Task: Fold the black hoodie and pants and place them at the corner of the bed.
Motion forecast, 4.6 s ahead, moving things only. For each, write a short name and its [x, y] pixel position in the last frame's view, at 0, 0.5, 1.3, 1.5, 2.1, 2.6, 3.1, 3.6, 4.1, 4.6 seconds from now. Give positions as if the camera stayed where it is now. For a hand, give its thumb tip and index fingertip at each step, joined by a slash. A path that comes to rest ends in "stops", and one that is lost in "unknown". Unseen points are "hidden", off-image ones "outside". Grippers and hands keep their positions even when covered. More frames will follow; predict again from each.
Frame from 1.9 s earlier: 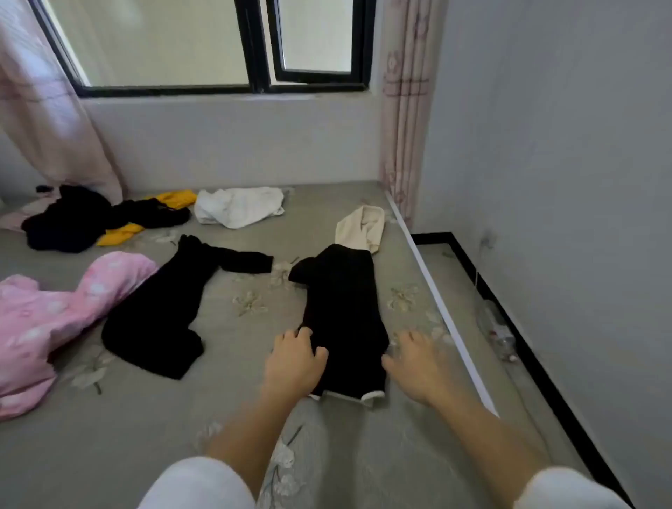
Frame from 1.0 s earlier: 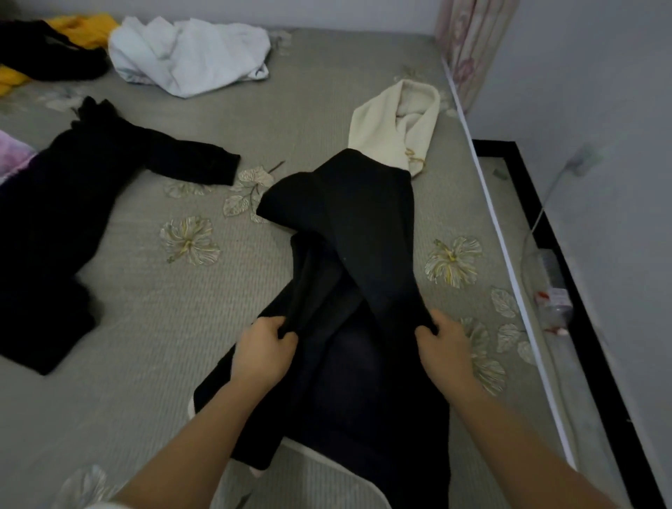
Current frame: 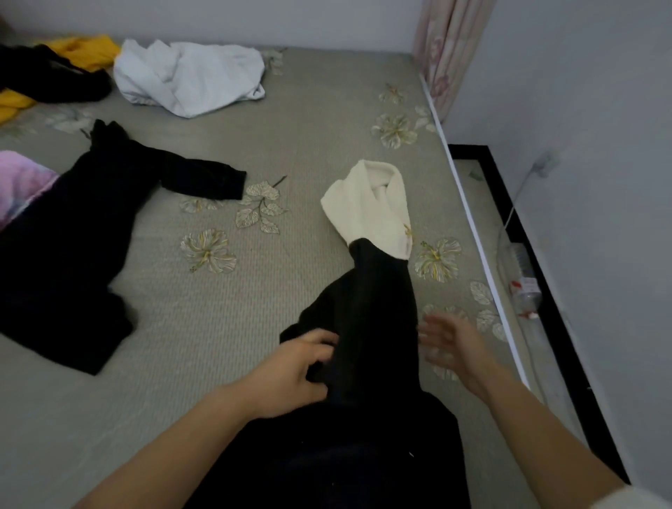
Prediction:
black hoodie with cream hood: [357, 378] [362, 381] hidden hidden hidden [370, 357] [358, 353] [351, 375] [363, 348] [377, 351]
left hand: [332, 387]/[346, 377] [290, 313]/[283, 262] unknown
right hand: [428, 316]/[415, 321] [423, 260]/[405, 245] unknown

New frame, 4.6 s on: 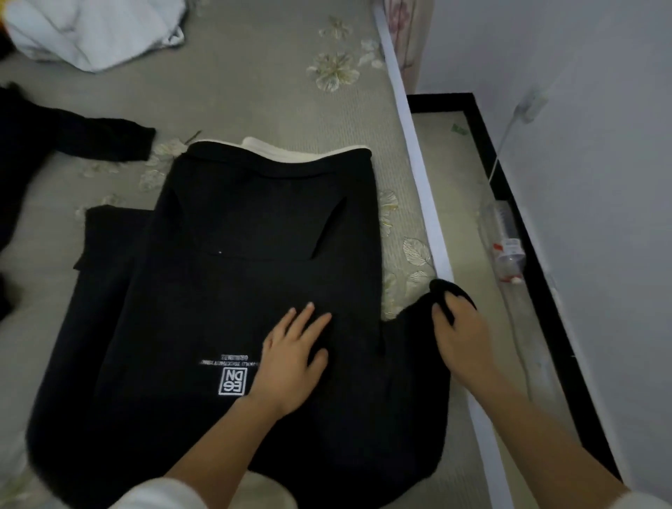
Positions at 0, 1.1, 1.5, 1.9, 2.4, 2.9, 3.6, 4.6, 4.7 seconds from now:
black hoodie with cream hood: [252, 320] [183, 286] [213, 272] [160, 246] [193, 283] [196, 311] [202, 335] [208, 328] [204, 329]
left hand: [327, 347]/[329, 307] [11, 245]/outside [174, 239]/[176, 230] [89, 233]/[71, 211] [103, 267]/[69, 246] [70, 382]/[7, 406] [183, 370]/[160, 335] [262, 368]/[257, 353] [255, 372]/[253, 357]
right hand: [434, 305]/[433, 298] [163, 194]/[181, 196] [191, 149]/[206, 141] [152, 125]/[152, 95] [264, 231]/[274, 213] [294, 374]/[330, 383] [353, 327]/[377, 311] [264, 315]/[261, 281] [271, 314]/[272, 280]

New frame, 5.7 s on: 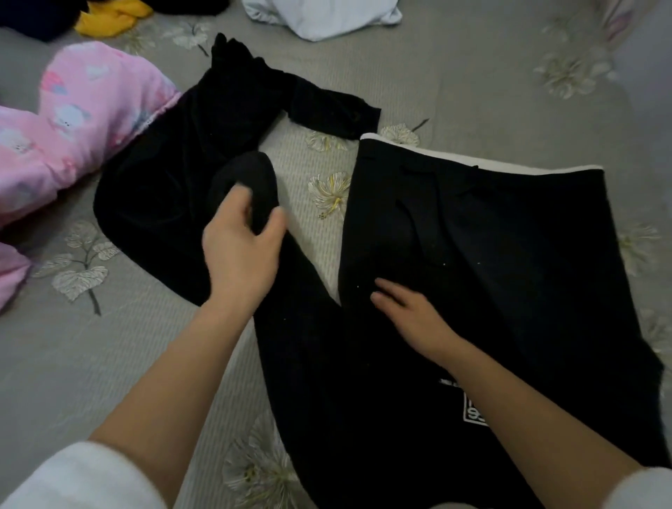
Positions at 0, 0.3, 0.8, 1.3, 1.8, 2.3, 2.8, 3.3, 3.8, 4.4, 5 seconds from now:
black hoodie with cream hood: [472, 320] [479, 326] [479, 341] [507, 386] [528, 415] [509, 339] [502, 328] [495, 314] [507, 323] [513, 416] [528, 474]
left hand: [277, 204]/[263, 215] [442, 360]/[466, 316] [380, 396]/[415, 349] outside/[429, 479] outside [501, 474]/[537, 414] [484, 326]/[440, 271] [488, 325]/[501, 287] outside/[460, 431] outside [432, 442]/[442, 425]
right hand: [374, 291]/[374, 277] [545, 251]/[529, 249] [522, 263]/[531, 260] outside/[570, 503] outside [529, 452]/[530, 392] [552, 296]/[562, 318] [519, 306]/[511, 269] outside/[550, 455] outside [643, 428]/[629, 408]

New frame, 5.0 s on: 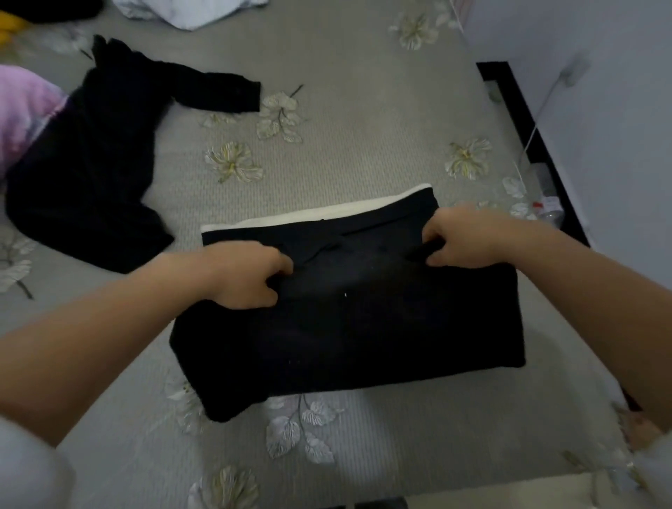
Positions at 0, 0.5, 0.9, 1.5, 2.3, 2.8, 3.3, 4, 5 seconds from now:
black hoodie with cream hood: [352, 304] [347, 294] [345, 297] [338, 287] [546, 366] [614, 314] [565, 172] [466, 48] [340, 27]
left hand: [276, 294]/[288, 286] [272, 216]/[271, 190] [288, 257]/[269, 230] [242, 282]/[232, 286] outside outside outside outside outside
right hand: [423, 258]/[421, 251] [386, 193]/[387, 187] [390, 234]/[387, 211] [432, 246]/[440, 234] outside outside outside outside outside

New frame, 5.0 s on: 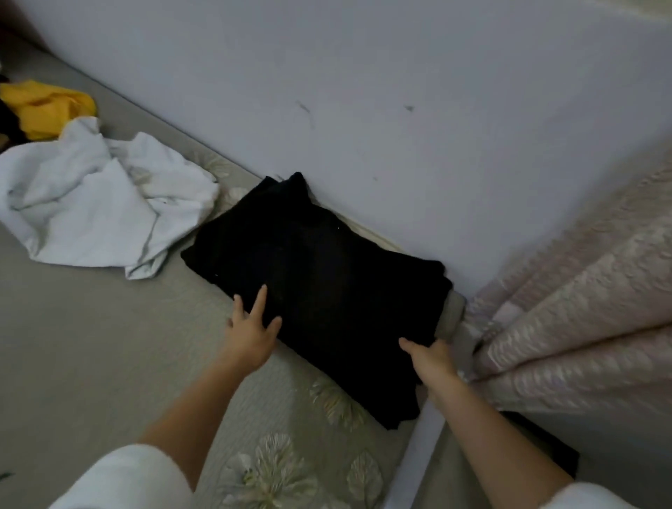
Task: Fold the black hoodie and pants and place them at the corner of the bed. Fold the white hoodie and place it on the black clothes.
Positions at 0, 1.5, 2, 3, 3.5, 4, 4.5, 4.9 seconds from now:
black hoodie with cream hood: [326, 289] [338, 235] stops
white sweatshirt: [105, 199] [105, 199] [79, 243] outside outside outside outside outside
left hand: [278, 313]/[260, 284] [139, 279]/[104, 249] [17, 311]/[21, 319] outside outside outside outside unknown
right hand: [401, 337]/[414, 334] [173, 237]/[152, 203] [91, 282]/[82, 288] [113, 366]/[125, 377] [140, 502]/[145, 492] outside unknown

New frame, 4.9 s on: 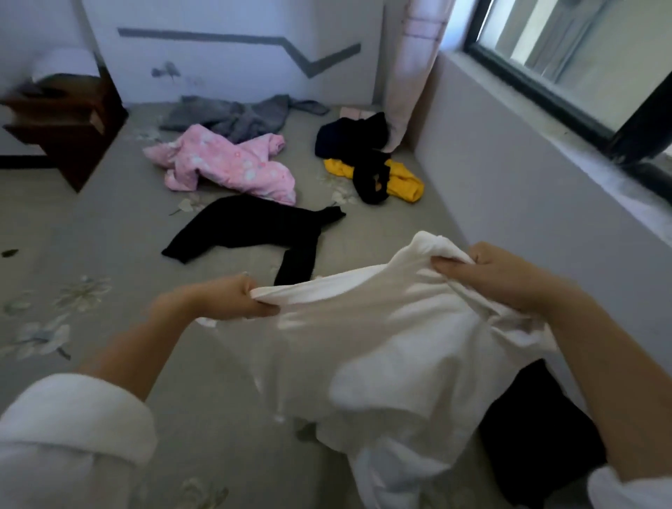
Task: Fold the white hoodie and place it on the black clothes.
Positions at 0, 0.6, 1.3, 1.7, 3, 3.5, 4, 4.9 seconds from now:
white sweatshirt: [388, 362] [344, 170] [325, 340] [325, 390] [325, 380] [302, 364] [277, 354] [278, 371]
left hand: [273, 312]/[248, 318] [209, 50]/[225, 32] [260, 434]/[256, 434] outside [231, 344]/[210, 342] [225, 308]/[226, 309] [193, 331]/[194, 324] [210, 392]/[187, 373]
right hand: [429, 264]/[477, 281] [468, 53]/[451, 83] [389, 394]/[408, 412] [392, 493]/[402, 499] [322, 332]/[319, 319] [295, 325]/[299, 310] [250, 301]/[257, 299] [303, 307]/[302, 305]

